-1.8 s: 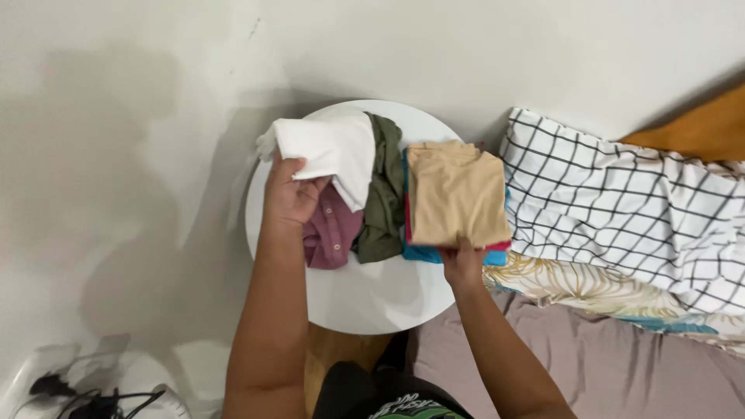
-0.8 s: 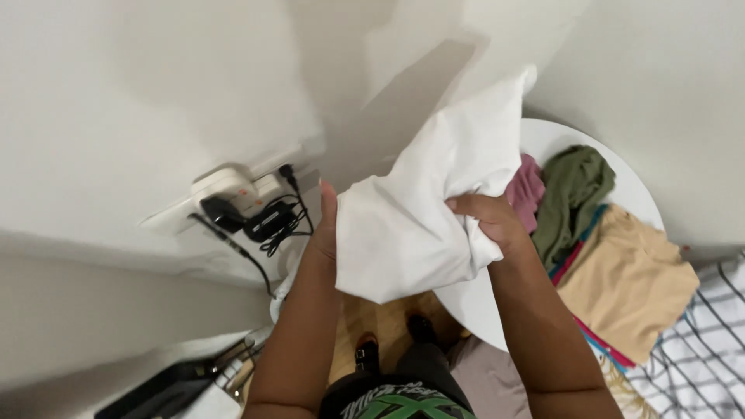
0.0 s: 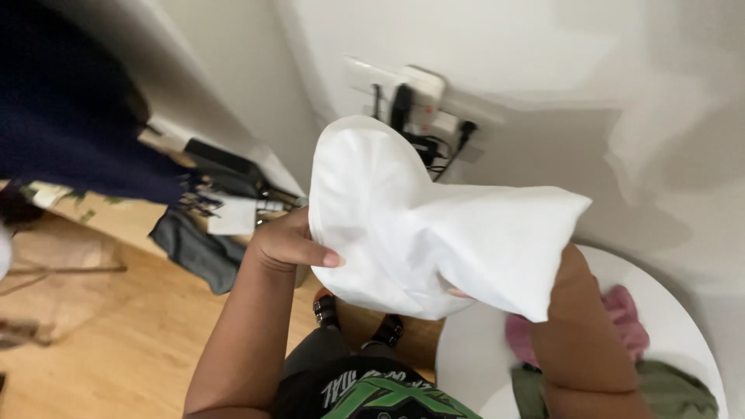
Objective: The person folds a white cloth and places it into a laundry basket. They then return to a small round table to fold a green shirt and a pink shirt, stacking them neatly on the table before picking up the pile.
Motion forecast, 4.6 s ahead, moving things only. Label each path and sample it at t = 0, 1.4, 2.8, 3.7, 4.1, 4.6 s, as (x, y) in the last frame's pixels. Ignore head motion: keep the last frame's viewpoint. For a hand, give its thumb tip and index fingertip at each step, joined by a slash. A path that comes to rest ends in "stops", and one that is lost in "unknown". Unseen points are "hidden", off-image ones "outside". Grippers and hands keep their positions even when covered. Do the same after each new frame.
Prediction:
white cloth: (425, 230) (115, 330) outside outside outside outside
left hand: (330, 262)/(367, 207) (81, 393)/(64, 370) outside outside outside outside
right hand: (438, 257)/(412, 211) (134, 271)/(116, 255) outside outside outside outside

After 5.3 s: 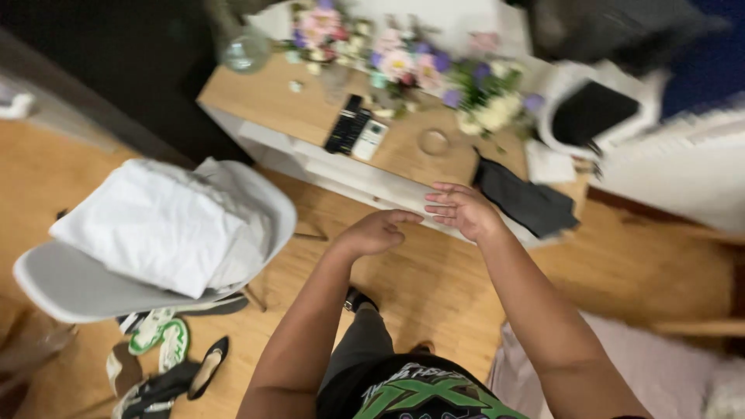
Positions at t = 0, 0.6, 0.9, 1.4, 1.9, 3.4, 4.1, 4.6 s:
left hand: (398, 240)/(418, 222) (575, 300)/(609, 298) (670, 292)/(705, 299) outside outside outside outside outside
right hand: (442, 196)/(434, 184) (669, 308)/(658, 293) outside outside outside outside outside outside

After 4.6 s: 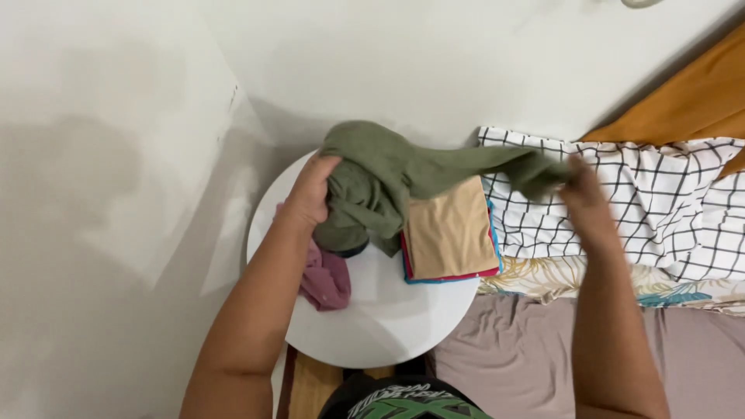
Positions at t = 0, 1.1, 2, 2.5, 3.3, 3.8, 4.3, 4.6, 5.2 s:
olive green long-sleeve shirt: (396, 180) (402, 238) (413, 208) (386, 235) (436, 196) (578, 139) (406, 196) (404, 199) (399, 210)
left hand: (345, 156)/(356, 146) (368, 217)/(398, 182) (338, 157)/(342, 112) (391, 204)/(401, 189) (320, 155)/(335, 135) (343, 14)/(349, 2) (362, 233)/(388, 199) (376, 271)/(396, 222) (333, 257)/(337, 250)
right hand: (558, 189)/(570, 157) (446, 245)/(453, 263) (519, 151)/(514, 148) (430, 258)/(436, 219) (590, 155)/(569, 150) (738, 333)/(705, 266) (386, 262)/(380, 241) (379, 270)/(374, 253) (455, 264)/(468, 238)

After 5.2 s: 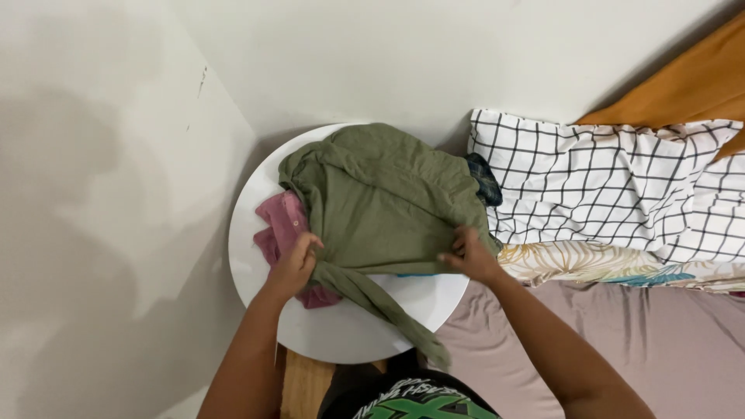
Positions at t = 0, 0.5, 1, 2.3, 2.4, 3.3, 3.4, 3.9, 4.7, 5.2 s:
olive green long-sleeve shirt: (384, 204) (375, 210) (377, 194) (377, 187) (377, 189) (374, 208) stops
left hand: (317, 256)/(320, 249) (308, 284)/(319, 271) (314, 246)/(319, 229) (298, 232)/(290, 233) (309, 255)/(300, 246) (253, 274)/(252, 274) (242, 258)/(243, 259) (255, 264)/(246, 254) (338, 249)/(333, 266) (314, 226)/(313, 212)
right hand: (443, 258)/(456, 230) (426, 159)/(430, 155) (398, 276)/(395, 250) (494, 203)/(495, 198) (490, 218)/(491, 212) (521, 211)/(522, 204) (533, 204)/(534, 198) (517, 225)/(540, 214) (363, 281)/(365, 269) (356, 292)/(375, 265)

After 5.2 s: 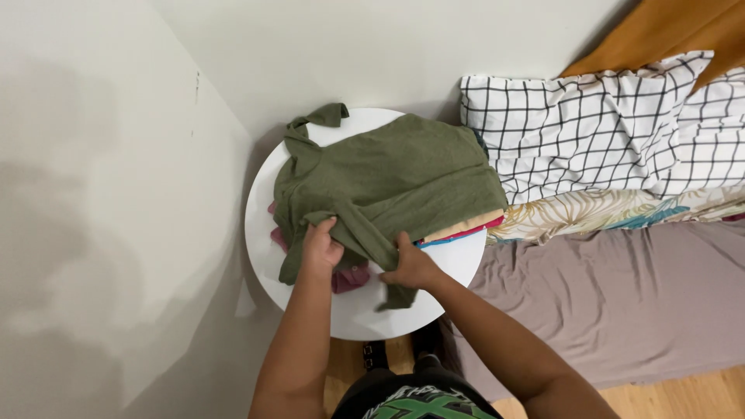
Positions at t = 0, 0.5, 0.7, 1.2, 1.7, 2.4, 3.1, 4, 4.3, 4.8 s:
olive green long-sleeve shirt: (387, 189) (387, 187) (387, 184) (393, 182) (387, 190) (386, 191) (383, 197) (387, 203) (378, 197) (387, 206)
left hand: (331, 218)/(327, 206) (339, 222)/(328, 214) (339, 225)/(339, 222) (329, 224)/(335, 220) (353, 242)/(349, 238) (320, 252)/(320, 254) (303, 161)/(290, 153) (292, 159)/(288, 157) (265, 158)/(257, 155) (292, 232)/(282, 232)
right hand: (385, 273)/(399, 244) (499, 223)/(499, 217) (515, 195)/(513, 192) (509, 148)/(510, 128) (498, 180)/(497, 166) (491, 163)/(498, 150) (420, 118)/(418, 112) (464, 124)/(460, 118) (475, 113)/(473, 107) (497, 164)/(491, 157)

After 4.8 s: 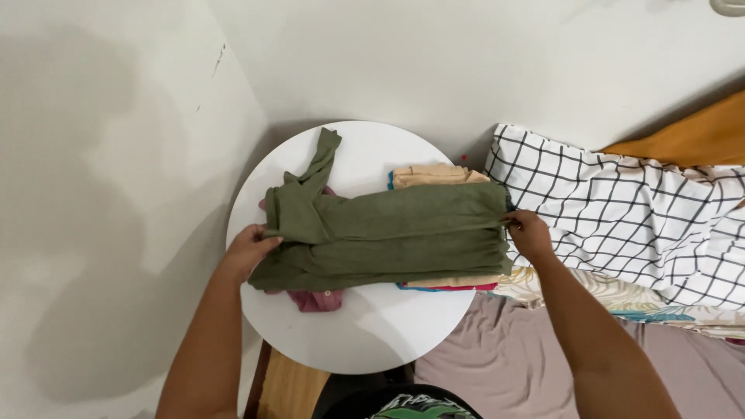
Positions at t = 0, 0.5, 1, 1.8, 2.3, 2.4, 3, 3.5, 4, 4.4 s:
left hand: (279, 236)/(270, 233) (281, 254)/(276, 227) (283, 220)/(290, 209) (311, 185)/(309, 196) (313, 217)/(318, 189) (314, 228)/(328, 195) (342, 246)/(352, 227) (348, 247)/(361, 231) (372, 276)/(378, 246) (413, 276)/(424, 241)
right hand: (511, 224)/(507, 215) (517, 228)/(509, 216) (451, 214)/(447, 201) (313, 208)/(310, 193) (342, 178)/(323, 200) (333, 177)/(324, 186) (497, 204)/(501, 199) (526, 194)/(534, 187) (508, 229)/(500, 242) (498, 230)/(510, 236)

